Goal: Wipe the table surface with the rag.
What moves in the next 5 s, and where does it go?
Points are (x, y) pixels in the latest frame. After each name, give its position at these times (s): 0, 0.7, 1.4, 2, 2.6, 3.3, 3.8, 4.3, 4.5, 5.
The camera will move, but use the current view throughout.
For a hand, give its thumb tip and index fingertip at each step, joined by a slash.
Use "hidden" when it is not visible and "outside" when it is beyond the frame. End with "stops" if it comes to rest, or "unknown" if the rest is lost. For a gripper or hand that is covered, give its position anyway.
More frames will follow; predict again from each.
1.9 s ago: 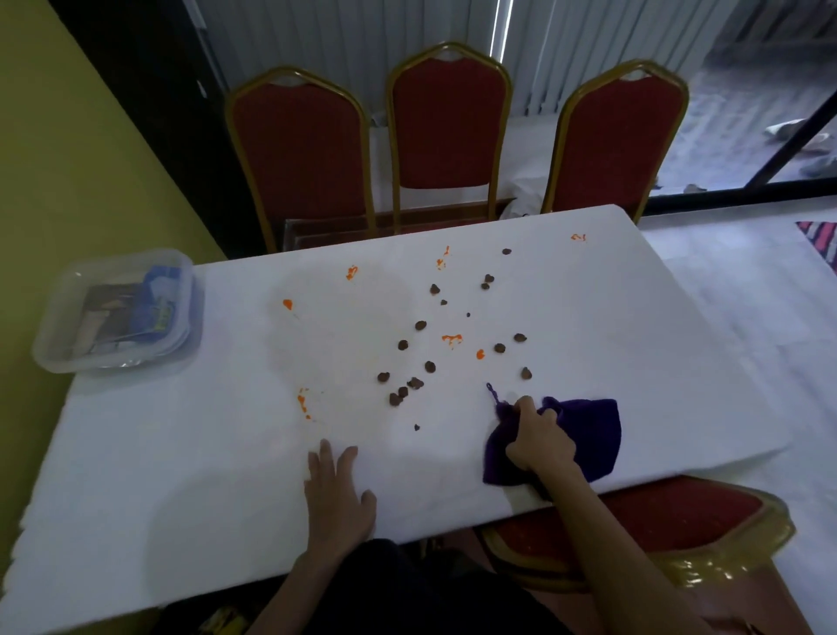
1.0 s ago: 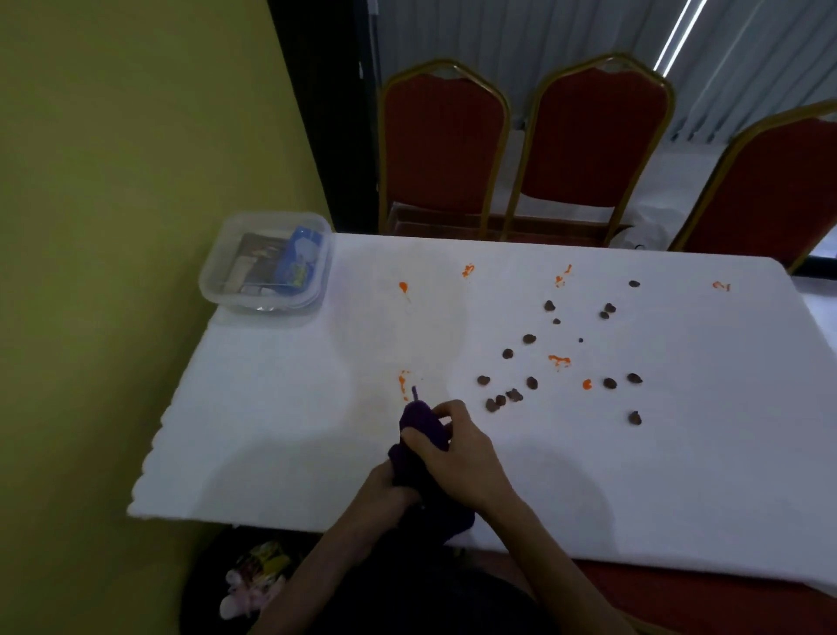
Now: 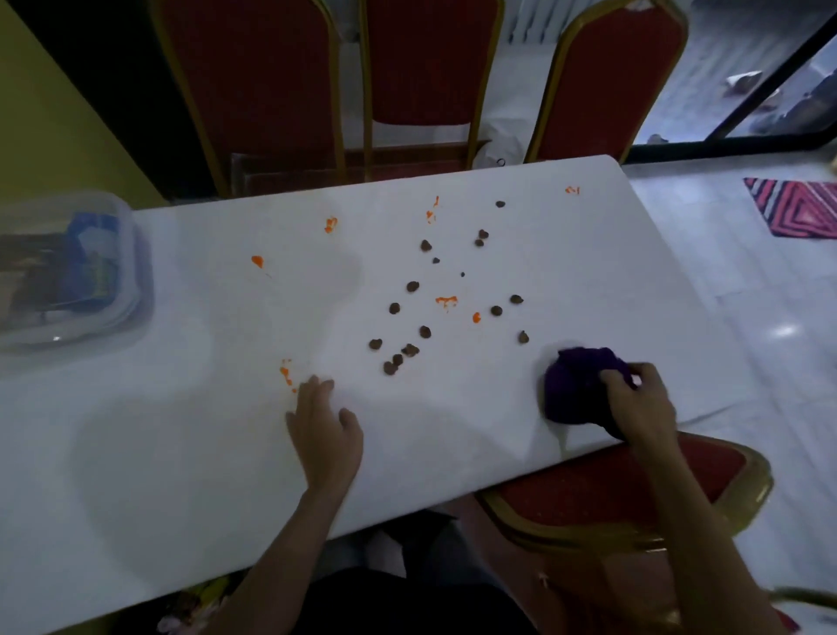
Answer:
purple rag: (582, 388) (522, 302) (502, 371) (494, 386) (465, 348) (435, 263) (493, 178) (439, 264) (433, 247) (339, 339)
bunch of brown cereal pieces: (438, 308) (436, 301) (432, 317) (379, 332) (379, 332) (369, 349) (361, 363) (361, 363) (361, 363) (338, 381)
left hand: (342, 415)/(331, 387) (349, 405)/(332, 380) (340, 402)/(324, 382) (245, 442)/(221, 435) (247, 438)/(221, 433) (248, 437)/(219, 432) (243, 438)/(209, 434) stops
right hand: (604, 375)/(617, 374) (518, 314)/(524, 287) (494, 379)/(503, 363) (490, 373)/(495, 337) (468, 317)/(465, 301) (422, 244)/(432, 232) (479, 159)/(492, 147) (426, 248)/(436, 235) (423, 222)/(426, 211) (320, 329)/(325, 318)

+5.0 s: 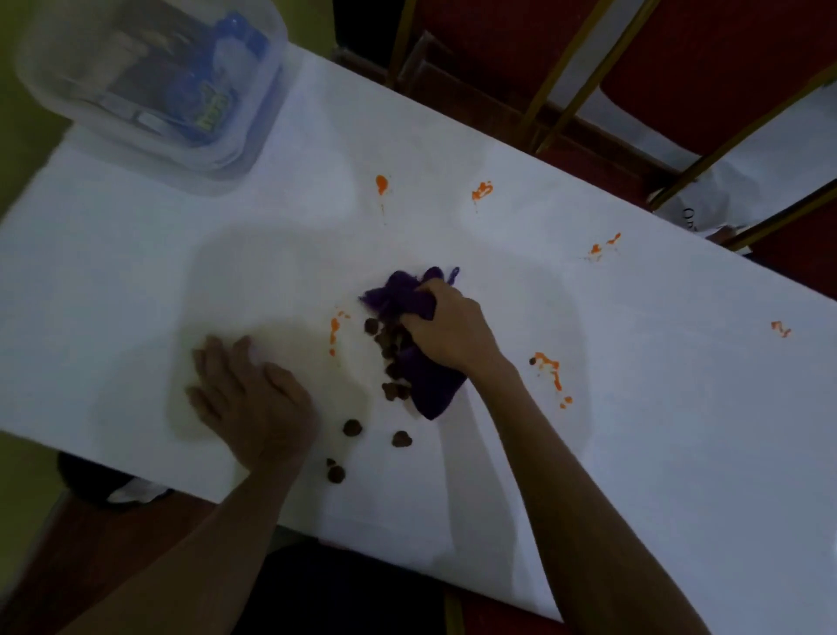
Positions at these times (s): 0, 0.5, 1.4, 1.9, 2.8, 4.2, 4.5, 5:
purple rag: (418, 334) (436, 267) (384, 402) (462, 478) (267, 400) (275, 278) (173, 295) (279, 282)
bunch of brown cereal pieces: (388, 369) (381, 375) (341, 442) (101, 323) stops
left hand: (262, 372)/(234, 347) (267, 371)/(236, 345) (265, 372)/(241, 346) (200, 388)/(181, 354) (75, 371)/(54, 338) (80, 367)/(59, 337) stops
right hand: (408, 312)/(419, 300) (415, 277)/(413, 252) (372, 416)/(384, 386) (443, 488)/(463, 467) (235, 398)/(255, 375) (220, 291)/(237, 252) (133, 292)/(126, 248) (243, 284)/(267, 256)

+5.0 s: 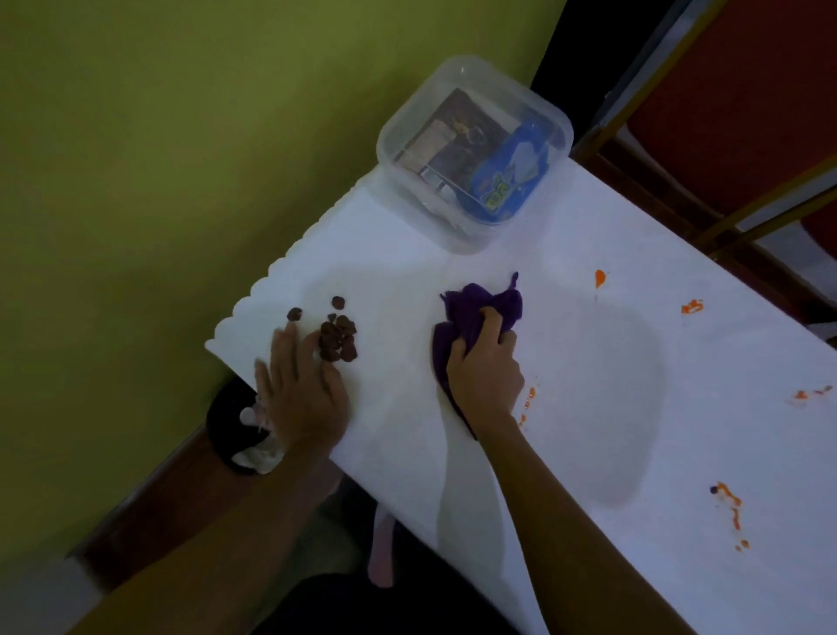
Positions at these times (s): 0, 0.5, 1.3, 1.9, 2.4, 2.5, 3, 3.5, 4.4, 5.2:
purple rag: (471, 334) (474, 344) (482, 352) (482, 352) (482, 352) (482, 352) (482, 352) (482, 352) (444, 326) (317, 347)
black trash bin: (249, 429) (249, 429) (249, 429) (249, 429) (263, 416) (259, 421) (162, 533) (142, 582) (266, 514) (253, 510)
bunch of brown cereal pieces: (336, 335) (336, 335) (336, 335) (336, 335) (336, 335) (336, 335) (336, 335) (336, 335) (336, 335) (307, 404)
left hand: (320, 364)/(307, 339) (321, 369)/(310, 341) (130, 570)/(141, 549) (212, 530)/(218, 510) (237, 462)/(230, 446) (234, 471)/(227, 452) (120, 590)/(111, 543) outside/(64, 566) (201, 580)/(196, 527) (197, 598)/(206, 542)
right hand: (465, 336)/(487, 316) (461, 359)/(488, 324) (187, 537)/(188, 512) (276, 446)/(283, 425) (311, 414)/(310, 395) (308, 417)/(306, 400) (239, 511)/(235, 492) (272, 548)/(267, 517) (441, 325)/(430, 287) (314, 379)/(292, 349)

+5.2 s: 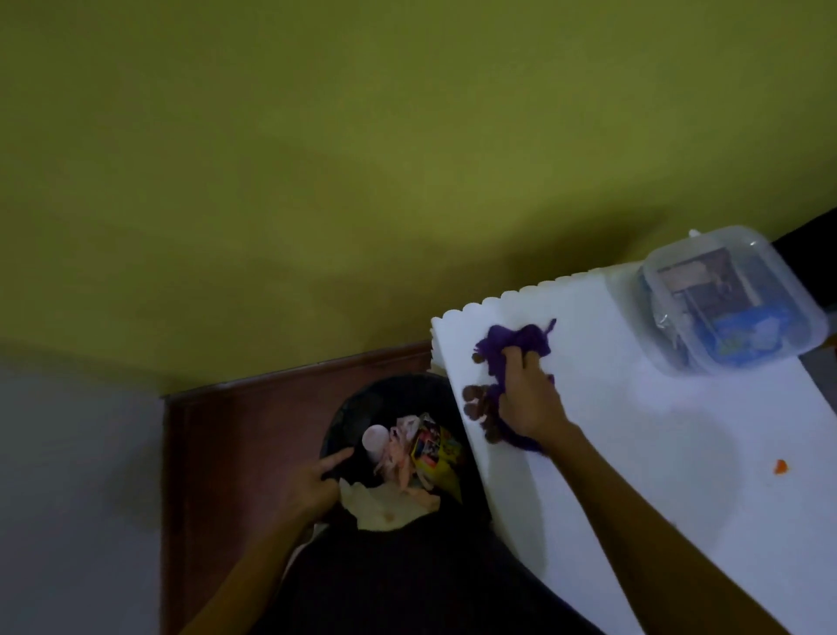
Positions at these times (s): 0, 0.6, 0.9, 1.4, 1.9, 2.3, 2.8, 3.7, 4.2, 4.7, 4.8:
purple rag: (513, 369) (534, 313) (486, 327) (484, 444) (571, 366) (566, 385) stops
black trash bin: (403, 458) (400, 456) (401, 457) (394, 459) (389, 487) (352, 486) (284, 469) (311, 420) (339, 395) stops
left hand: (330, 494)/(351, 457) (328, 498)/(348, 465) (326, 501)/(348, 464) (327, 503)/(346, 467) (315, 543)/(330, 504) (276, 561)/(292, 522) (210, 528)/(228, 491) (247, 441)/(263, 423) (293, 420)/(301, 407) (309, 414)/(309, 407) (312, 408)/(309, 403)
right hand: (509, 392)/(506, 360) (530, 282)/(523, 266) (472, 345)/(472, 322) (494, 424)/(476, 408) (542, 408)/(561, 380) (463, 446)/(452, 438) (359, 476)/(358, 440) (364, 435)/(368, 406) (380, 392)/(374, 367) (381, 393)/(375, 372) (381, 395)/(376, 374)

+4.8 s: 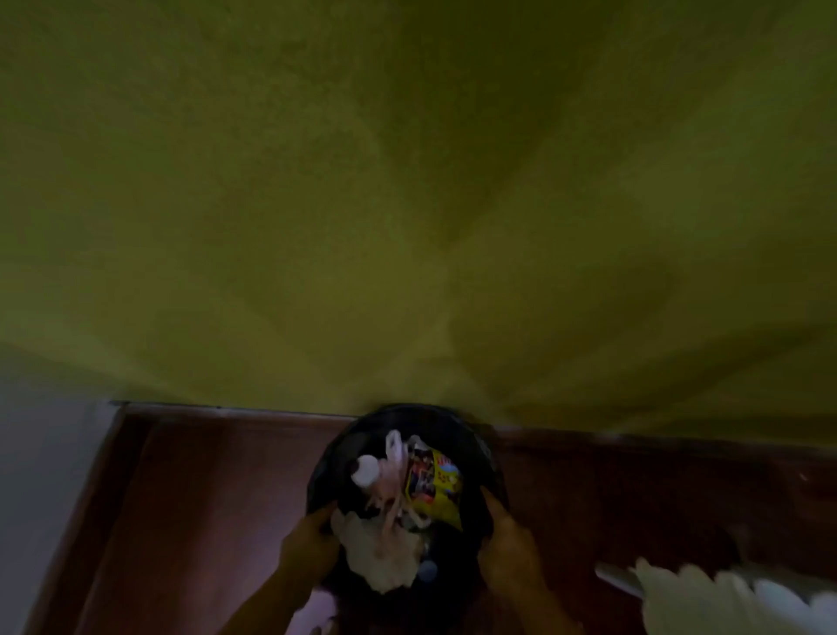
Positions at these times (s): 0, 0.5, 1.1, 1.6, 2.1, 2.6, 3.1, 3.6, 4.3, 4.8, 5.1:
black trash bin: (405, 511) (442, 562) stops
left hand: (343, 524)/(339, 505) outside unknown
right hand: (488, 542)/(479, 485) outside unknown

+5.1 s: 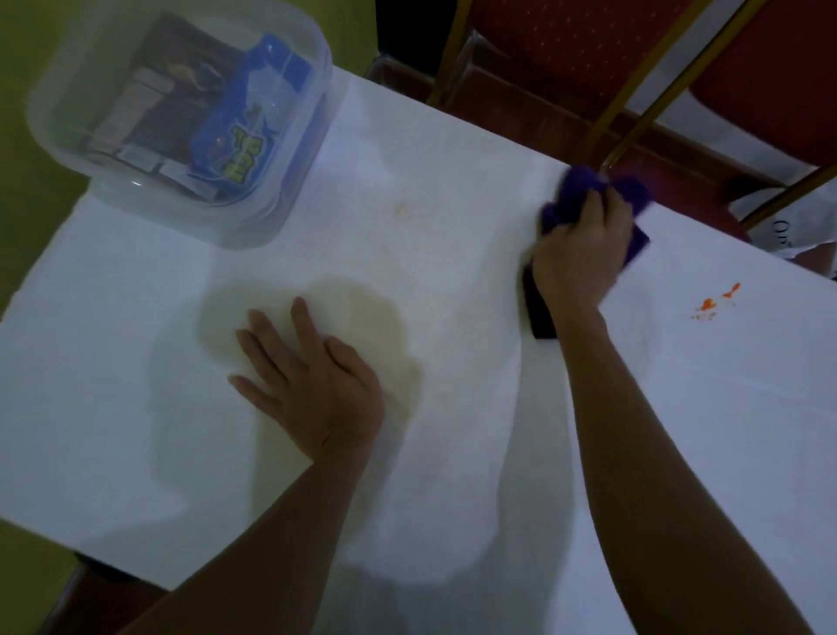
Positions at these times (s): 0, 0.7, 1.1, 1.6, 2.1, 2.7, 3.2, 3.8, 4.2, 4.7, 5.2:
purple rag: (586, 236) (516, 316) (660, 547) (725, 545) (664, 498) (811, 331) (783, 354) outside outside outside outside
left hand: (324, 347)/(290, 311) (322, 349)/(291, 313) (333, 356)/(309, 319) (546, 421)/(530, 373) (551, 418)/(533, 371) (553, 418)/(536, 372) (552, 416)/(536, 368) (728, 497)/(713, 437) (760, 520)/(747, 459) (763, 514)/(746, 456) (766, 519)/(757, 461)
right hand: (566, 224)/(590, 197) (484, 337)/(508, 299) (644, 560)/(665, 519) (700, 553)/(723, 519) (613, 517)/(628, 476) (778, 313)/(812, 297) (767, 352)/(762, 324) outside outside outside outside

